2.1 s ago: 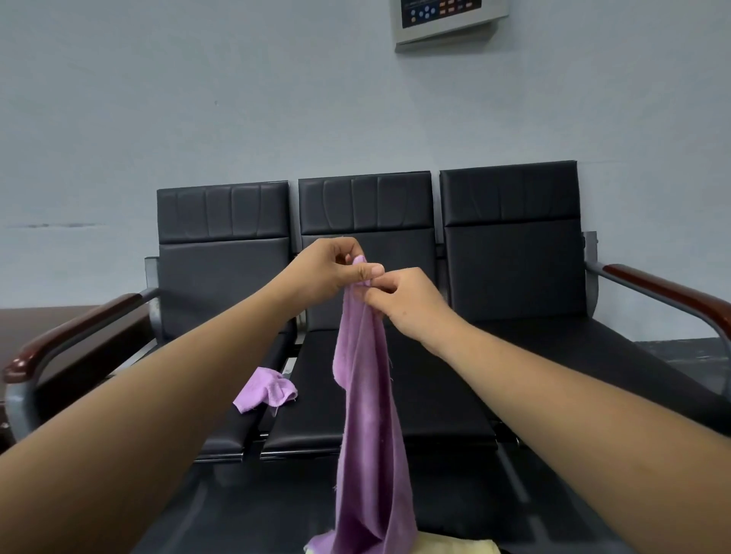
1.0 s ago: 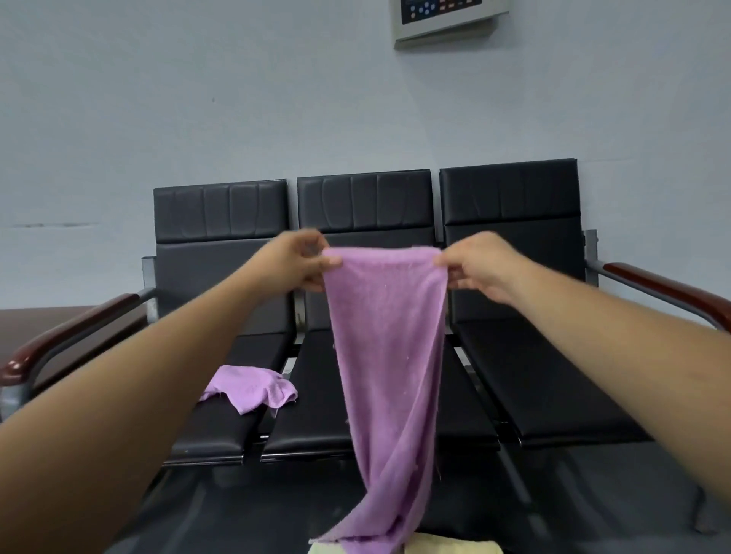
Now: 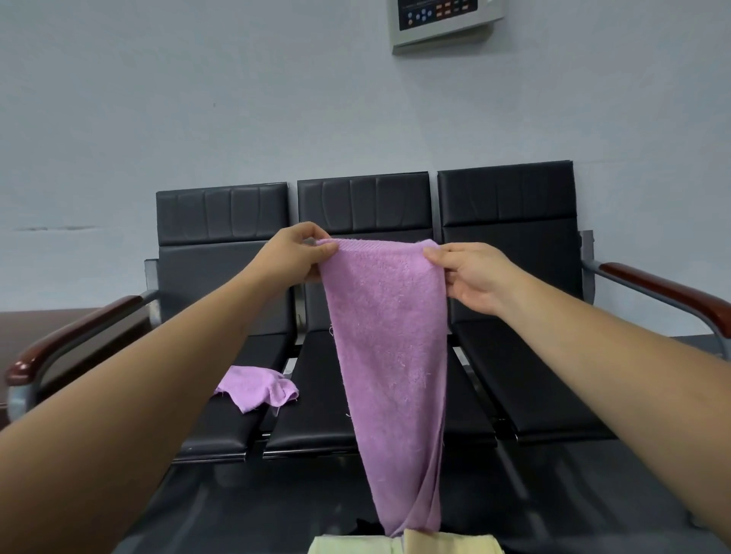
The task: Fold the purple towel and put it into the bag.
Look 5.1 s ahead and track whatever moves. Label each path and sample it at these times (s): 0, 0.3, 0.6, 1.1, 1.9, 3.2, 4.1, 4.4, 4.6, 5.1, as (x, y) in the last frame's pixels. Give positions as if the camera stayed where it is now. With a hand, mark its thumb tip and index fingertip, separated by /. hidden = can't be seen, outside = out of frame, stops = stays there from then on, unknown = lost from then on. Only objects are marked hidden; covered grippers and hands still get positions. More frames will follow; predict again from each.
purple towel: (392, 371) (393, 369) (395, 380) (392, 353) (389, 388) (390, 421) (389, 414) (390, 407) (393, 417) (389, 362)
left hand: (336, 244)/(332, 251) (345, 246)/(343, 250) (371, 247)/(368, 250) (387, 333)/(389, 329) (370, 329)/(367, 303) (337, 352)/(343, 365) (338, 356)/(341, 352) (348, 360)/(349, 351) (344, 366)/(343, 354) (350, 295)/(349, 292)
right hand: (424, 257)/(418, 258) (425, 264)/(420, 251) (397, 278)/(382, 273) (407, 220)/(402, 217) (408, 353)/(400, 352) (412, 347)/(405, 347) (422, 344)/(419, 341) (424, 345)/(420, 344) (426, 353)/(424, 347) (413, 288)/(418, 285)

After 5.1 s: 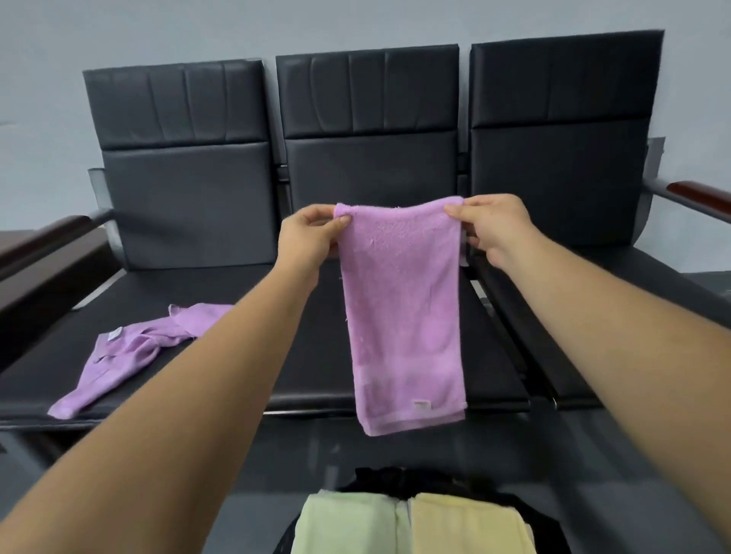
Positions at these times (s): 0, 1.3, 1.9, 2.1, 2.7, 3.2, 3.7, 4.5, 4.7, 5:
purple towel: (403, 314) (391, 369) (390, 355) (391, 357) (390, 364) (388, 460) outside (350, 531) stops
purple towel: (148, 339) (148, 339) (148, 339) (148, 339) (148, 339) (148, 339) (148, 339) (148, 339) (148, 339) (178, 330)
left hand: (349, 219)/(348, 214) (350, 335)/(346, 342) (352, 307)/(345, 310) (362, 317)/(341, 328) (365, 322)/(358, 319) (358, 414)/(346, 405) (313, 518)/(297, 509) (228, 381)/(230, 380) (207, 355)/(208, 356) (231, 360)/(225, 339)
right hand: (442, 211)/(449, 207) (426, 343)/(426, 345) (418, 316)/(424, 316) (419, 321)/(433, 319) (410, 336)/(414, 334) (417, 432)/(420, 425) (376, 539)/(382, 534) (330, 383)/(332, 397) (273, 345)/(281, 348) (248, 359)/(263, 328)

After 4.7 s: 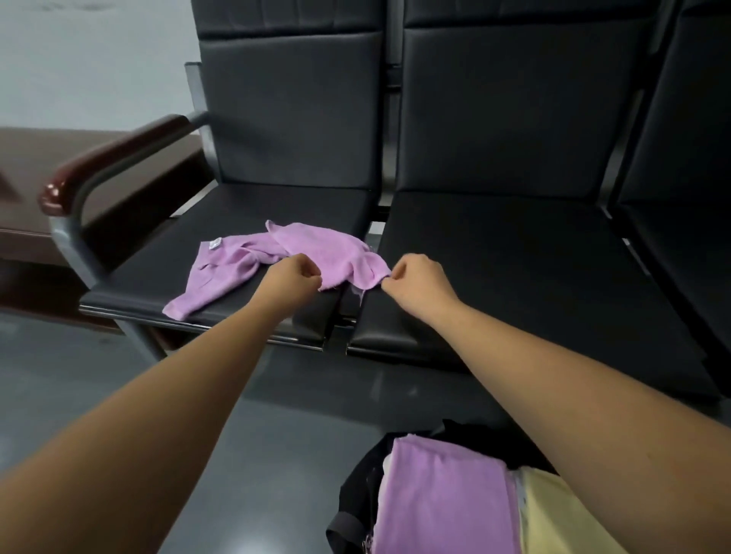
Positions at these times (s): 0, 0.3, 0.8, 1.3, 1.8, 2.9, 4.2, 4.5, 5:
purple towel: (278, 247) (275, 249) (309, 251) (445, 299) (552, 338) (496, 267) (549, 371) (554, 366) (612, 380)
left hand: (313, 280)/(313, 281) (333, 288)/(325, 265) (315, 242)/(310, 248) (414, 6)/(456, 14) (633, 6)/(531, 97) outside unknown
right hand: (389, 280)/(394, 285) (351, 291)/(366, 259) (390, 241)/(392, 246) (637, 169)/(641, 156) outside outside unknown

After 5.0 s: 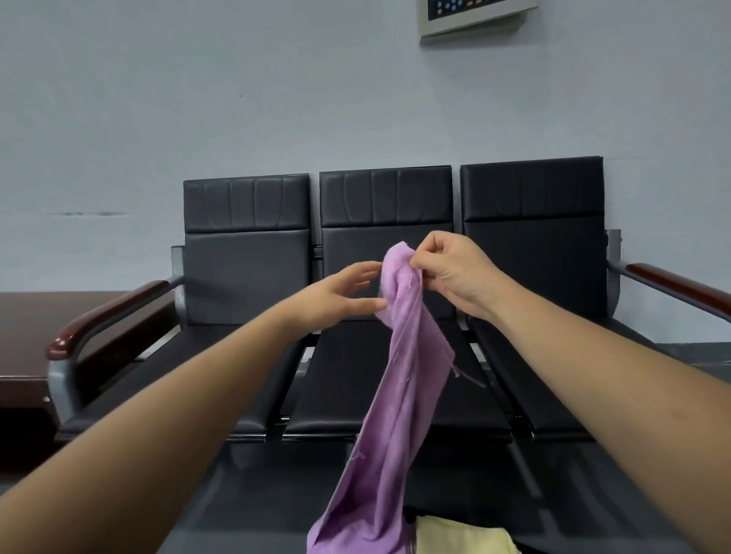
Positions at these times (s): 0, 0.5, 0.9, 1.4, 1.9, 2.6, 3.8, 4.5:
purple towel: (396, 400) (403, 397) (400, 401) (354, 345) (388, 351) (408, 364) (395, 383) (410, 402)
left hand: (387, 305)/(388, 271) (364, 327)/(363, 331) (349, 297)/(342, 306) (327, 219)/(325, 209) (339, 198)/(338, 205) (391, 382)/(395, 380) (366, 329)/(371, 291) (370, 321)/(372, 332)
right hand: (410, 267)/(413, 266) (433, 259)/(433, 263) (443, 291)/(440, 288) (431, 220)/(427, 212) (412, 194)/(399, 200) (419, 226)/(407, 227) (424, 333)/(403, 332) (425, 327)/(421, 323)

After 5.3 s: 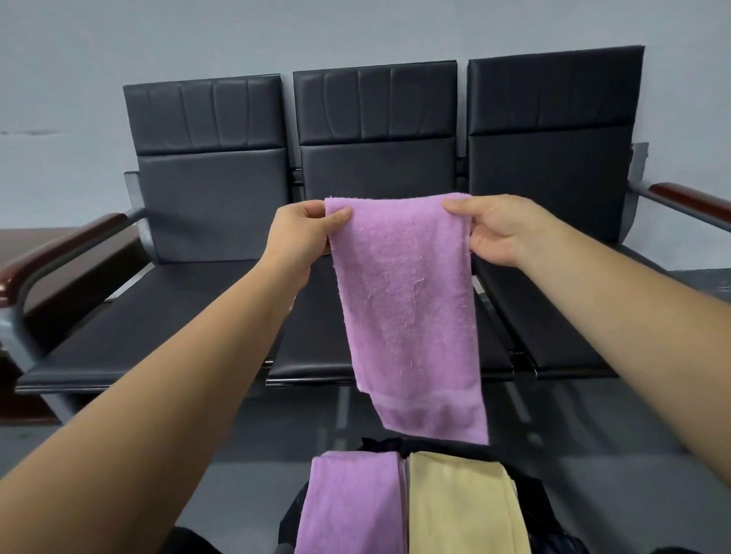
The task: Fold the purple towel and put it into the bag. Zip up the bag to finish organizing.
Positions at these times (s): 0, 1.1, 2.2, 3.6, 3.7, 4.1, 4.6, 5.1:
purple towel: (411, 314) (396, 332) (397, 339) (438, 486) (451, 507) (465, 517) (491, 526) (491, 526)
left hand: (348, 212)/(350, 212) (358, 338)/(359, 322) (362, 293)/(350, 301) (405, 451)/(394, 445) (418, 466)/(405, 458) (428, 494)/(410, 472) (356, 487)/(343, 457) (378, 523)/(368, 478)
right hand: (439, 211)/(438, 208) (426, 340)/(423, 321) (417, 297)/(427, 291) (454, 464)/(469, 462) (465, 479)/(485, 477) (505, 502)/(515, 481) (401, 471)/(420, 437) (381, 492)/(405, 445)

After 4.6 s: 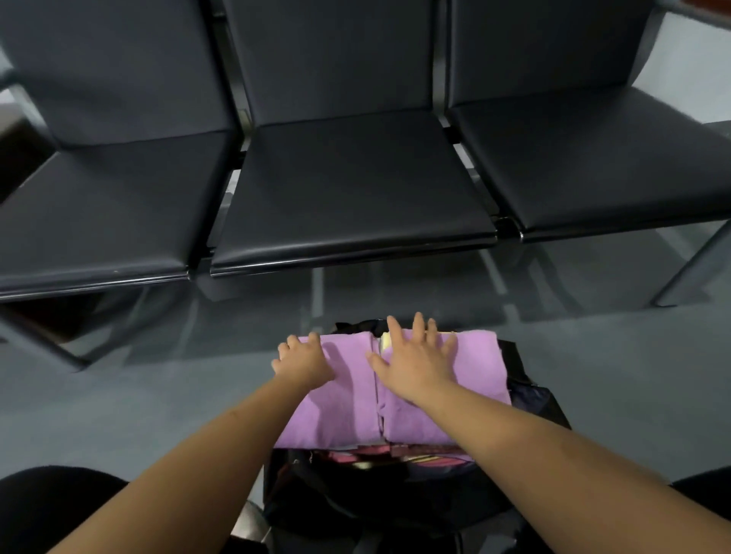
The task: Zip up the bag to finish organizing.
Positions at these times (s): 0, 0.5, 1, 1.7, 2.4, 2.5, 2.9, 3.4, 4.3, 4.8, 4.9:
black duffel bag: (400, 480) (400, 480) (407, 481) (400, 472) (404, 471) (404, 474) (403, 480) (403, 465) (393, 485) (411, 482) (414, 486)
left hand: (328, 368)/(313, 342) (354, 396)/(343, 358) (335, 320)/(331, 319) (330, 308)/(350, 305) (341, 310)/(353, 305) (350, 314)/(363, 305) (384, 317)/(389, 304) (409, 287)/(402, 292) (283, 339)/(297, 328) (290, 384)/(317, 372) (294, 389)/(321, 376)
right hand: (372, 349)/(392, 315) (355, 370)/(379, 325) (358, 373)/(368, 344) (359, 373)/(368, 349) (361, 371)/(369, 346) (360, 372)/(368, 347) (358, 375)/(368, 348) (358, 369)/(368, 344) (334, 424)/(333, 379) (338, 423)/(347, 402) (347, 418)/(346, 386)

